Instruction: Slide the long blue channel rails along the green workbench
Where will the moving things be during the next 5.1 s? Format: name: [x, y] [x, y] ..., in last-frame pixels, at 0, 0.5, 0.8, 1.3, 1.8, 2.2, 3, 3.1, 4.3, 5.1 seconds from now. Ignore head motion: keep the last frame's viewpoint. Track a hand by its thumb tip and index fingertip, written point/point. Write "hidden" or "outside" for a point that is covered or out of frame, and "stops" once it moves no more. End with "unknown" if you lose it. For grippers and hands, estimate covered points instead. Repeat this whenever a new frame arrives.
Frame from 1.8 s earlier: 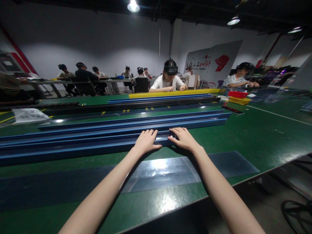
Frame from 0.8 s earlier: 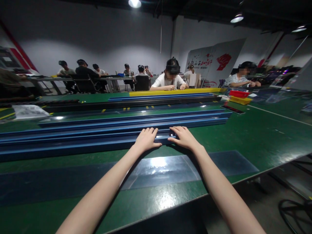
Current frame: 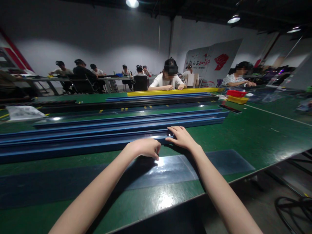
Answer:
clear plastic film strip: [90, 182] [91, 181] [91, 181] [90, 181] [80, 175] [83, 167] [89, 155] [89, 155] [92, 150] [92, 149]
left hand: [158, 159]/[157, 155] [157, 167]/[154, 161] [157, 166]/[154, 161] [155, 156]/[153, 156] [154, 137]/[155, 138] [154, 133]/[155, 131] stops
right hand: [166, 139]/[167, 129] [166, 139]/[167, 129] [166, 139]/[167, 129] [167, 138]/[168, 129] [171, 130]/[169, 125] [166, 136]/[164, 127] [164, 134]/[164, 128] [166, 134]/[166, 128] [174, 129]/[172, 130] [170, 130]/[169, 129]

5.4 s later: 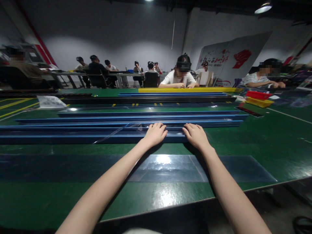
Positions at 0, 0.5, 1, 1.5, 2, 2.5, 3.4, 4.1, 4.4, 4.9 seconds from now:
right hand: [183, 129]/[182, 127] [184, 127]/[183, 130] [174, 131]/[173, 128] [185, 127]/[186, 132] [181, 127]/[182, 131] [187, 126]/[189, 133] [179, 130]/[178, 130] [186, 126]/[188, 132] [179, 131]/[180, 132] [181, 129]/[181, 130]

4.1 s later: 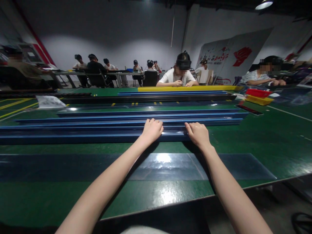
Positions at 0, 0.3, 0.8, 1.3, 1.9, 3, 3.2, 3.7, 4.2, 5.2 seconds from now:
left hand: [162, 126]/[161, 128] [166, 129]/[167, 128] [167, 129]/[166, 130] [162, 126]/[161, 128] [166, 130]/[169, 130] [163, 132]/[170, 129] [162, 131]/[168, 130] [157, 128]/[161, 128] stops
right hand: [185, 125]/[188, 131] [179, 129]/[180, 131] [181, 128]/[180, 129] [184, 125]/[186, 131] [180, 129]/[179, 130] [179, 129]/[178, 130] [183, 126]/[184, 130] [187, 124]/[189, 131] [178, 129]/[179, 131] [187, 123]/[188, 131]

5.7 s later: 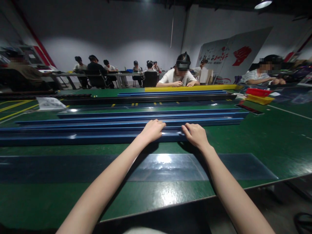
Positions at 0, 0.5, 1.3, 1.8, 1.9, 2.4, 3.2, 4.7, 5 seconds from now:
long blue channel rail: [104, 138] [104, 138] [105, 138] [104, 138] [104, 138] [106, 138] [108, 137] [112, 137] [112, 137]
clear plastic film strip: [104, 135] [104, 135] [105, 135] [104, 135] [104, 135] [105, 135] [108, 134] [112, 134] [112, 134]
left hand: [160, 129]/[165, 128] [164, 132]/[170, 130] [158, 128]/[161, 128] [169, 132]/[170, 130] [170, 132]/[170, 131] [170, 132]/[168, 131] [173, 132]/[169, 130] [172, 140]/[175, 132] [172, 140]/[175, 132]
right hand: [182, 127]/[185, 131] [179, 129]/[180, 130] [184, 126]/[187, 130] [180, 129]/[181, 131] [182, 127]/[182, 130] [202, 117]/[193, 122] [198, 121]/[190, 127] [191, 125]/[191, 127] [191, 126]/[192, 130]

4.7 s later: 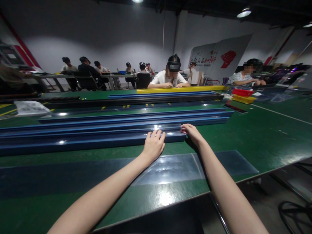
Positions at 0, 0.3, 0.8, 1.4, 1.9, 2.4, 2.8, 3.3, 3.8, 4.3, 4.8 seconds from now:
right hand: [181, 125]/[182, 128] [181, 126]/[182, 130] [180, 128]/[182, 131] [180, 128]/[182, 131] [180, 128]/[181, 130] [181, 129]/[182, 132] [181, 130]/[181, 132] [180, 131]/[181, 133] stops

